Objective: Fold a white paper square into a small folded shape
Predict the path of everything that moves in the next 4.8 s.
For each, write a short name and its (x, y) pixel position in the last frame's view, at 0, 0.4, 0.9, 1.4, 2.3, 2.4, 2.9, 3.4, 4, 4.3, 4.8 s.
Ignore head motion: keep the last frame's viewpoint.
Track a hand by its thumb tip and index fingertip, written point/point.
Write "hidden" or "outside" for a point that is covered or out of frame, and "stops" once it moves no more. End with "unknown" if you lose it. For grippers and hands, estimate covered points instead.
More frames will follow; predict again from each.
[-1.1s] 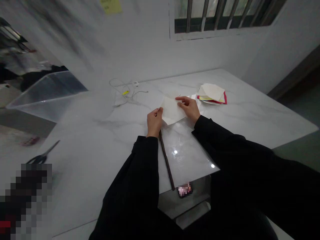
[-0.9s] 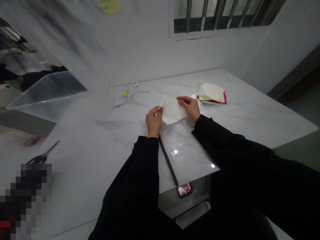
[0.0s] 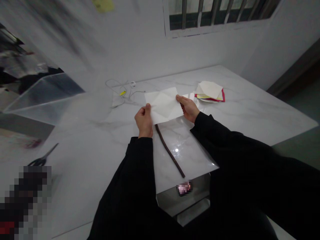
white paper square: (164, 105) (164, 110) (170, 100) (204, 94) (203, 90) (203, 89) (197, 75) (168, 108) (131, 119) (133, 119) (136, 120)
stack of colored paper: (210, 93) (210, 93) (210, 93) (210, 93) (203, 91) (203, 91) (190, 75) (160, 111) (123, 123) (124, 123) (123, 126)
left hand: (148, 101)/(151, 110) (149, 103)/(150, 111) (141, 105)/(146, 111) (140, 106)/(146, 112) (144, 108)/(149, 113) (144, 108)/(149, 113) (154, 108)/(146, 102) (159, 112)/(154, 111) (123, 122)/(112, 116) (126, 123)/(109, 109) (139, 123)/(133, 114)
right hand: (174, 94)/(173, 99) (168, 110)/(167, 109) (182, 93)/(180, 95) (203, 101)/(201, 94) (211, 99)/(205, 94) (212, 98)/(205, 94) (199, 80)/(198, 81) (171, 112)/(171, 108) (183, 98)/(181, 102) (181, 104)/(179, 103) (178, 108)/(175, 107)

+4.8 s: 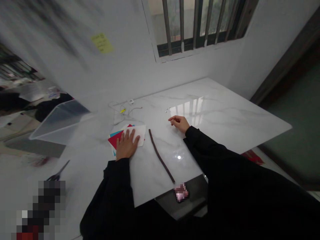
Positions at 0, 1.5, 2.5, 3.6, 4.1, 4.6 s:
white paper square: (136, 134) (136, 133) (136, 133) (162, 130) (158, 132) (166, 126)
left hand: (138, 136)/(134, 129) (139, 135)/(134, 129) (141, 139)/(135, 130) (156, 123)/(155, 124) (149, 123)/(148, 127) (160, 127)/(157, 124)
right hand: (171, 121)/(169, 120) (174, 120)/(172, 119) (174, 120)/(172, 119) (168, 120)/(166, 124) (165, 128)/(167, 125) (172, 120)/(174, 118)

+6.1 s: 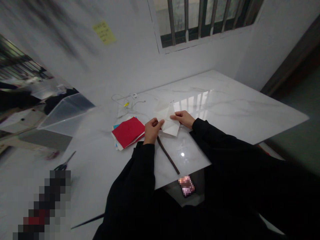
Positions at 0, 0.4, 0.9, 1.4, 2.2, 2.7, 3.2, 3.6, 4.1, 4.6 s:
white paper square: (168, 119) (170, 120) (171, 117) (171, 109) (167, 112) (166, 112) (167, 112) (166, 112) (165, 112) (159, 114)
left hand: (165, 120)/(162, 120) (168, 122)/(165, 118) (163, 118)/(159, 110) (170, 121)/(168, 122) (171, 121)/(157, 108) (170, 121)/(167, 118) (169, 120)/(167, 118) (169, 120)/(166, 118) (168, 119)/(166, 119) (161, 117)/(159, 118)
right hand: (169, 118)/(172, 119) (168, 121)/(171, 120) (171, 112)/(173, 114) (171, 112)/(173, 115) (167, 116)/(170, 118) (166, 118)/(170, 121) (166, 118)/(169, 120) (166, 117)/(170, 120) (166, 118)/(170, 121) (165, 122)/(171, 127)

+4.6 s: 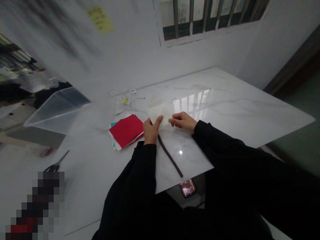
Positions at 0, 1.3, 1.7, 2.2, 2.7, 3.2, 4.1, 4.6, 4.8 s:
white paper square: (160, 112) (165, 105) (165, 103) (166, 103) (167, 103) (171, 102) (167, 108) (170, 110) (170, 111)
left hand: (163, 115)/(160, 116) (162, 115)/(161, 120) (161, 113)/(160, 121) (165, 115)/(164, 120) (167, 114)/(166, 119) (164, 106)/(164, 114) (167, 112)/(166, 112) stops
right hand: (167, 121)/(173, 127) (170, 114)/(176, 120) (169, 114)/(176, 120) (169, 115)/(174, 120) (168, 116)/(173, 121) (168, 116)/(171, 119) (167, 118)/(172, 122) (174, 111)/(177, 109) (175, 109)/(177, 106)

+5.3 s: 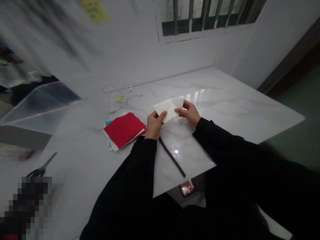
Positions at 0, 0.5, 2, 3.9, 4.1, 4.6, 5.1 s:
white paper square: (168, 109) (167, 110) (169, 112) (148, 108) (152, 108) (154, 108) (154, 107)
left hand: (168, 111)/(166, 110) (169, 112)/(166, 109) (172, 113)/(169, 114) (149, 106)/(148, 107) (151, 107)/(151, 108) (154, 108)/(154, 108) (155, 107)/(154, 108)
right hand: (174, 110)/(177, 106) (174, 109)/(176, 106) (173, 109)/(178, 115) (175, 105)/(174, 104) (172, 101)/(171, 99) stops

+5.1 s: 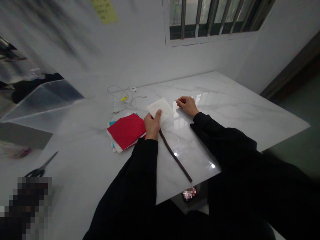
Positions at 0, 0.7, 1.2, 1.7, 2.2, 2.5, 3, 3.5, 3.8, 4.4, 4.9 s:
white paper square: (160, 109) (169, 111) (168, 112) (169, 112) (170, 112) (170, 111) (171, 111) stops
left hand: (161, 109)/(160, 109) (169, 111)/(167, 112) (169, 111)/(168, 112) (171, 111)/(171, 113) (172, 111)/(172, 113) (173, 112)/(172, 112) (174, 112)/(172, 112) (176, 112)/(174, 112) (175, 111)/(173, 111) (176, 112)/(174, 113) (176, 113)/(173, 110)
right hand: (177, 102)/(177, 103) (181, 108)/(183, 108) (178, 110)/(178, 111) (175, 115)/(176, 115) (174, 115)/(174, 115) (174, 115)/(175, 114) (174, 114)/(174, 114) (174, 113)/(176, 114) (174, 113)/(175, 102) (175, 113)/(174, 107) (174, 114)/(173, 109)

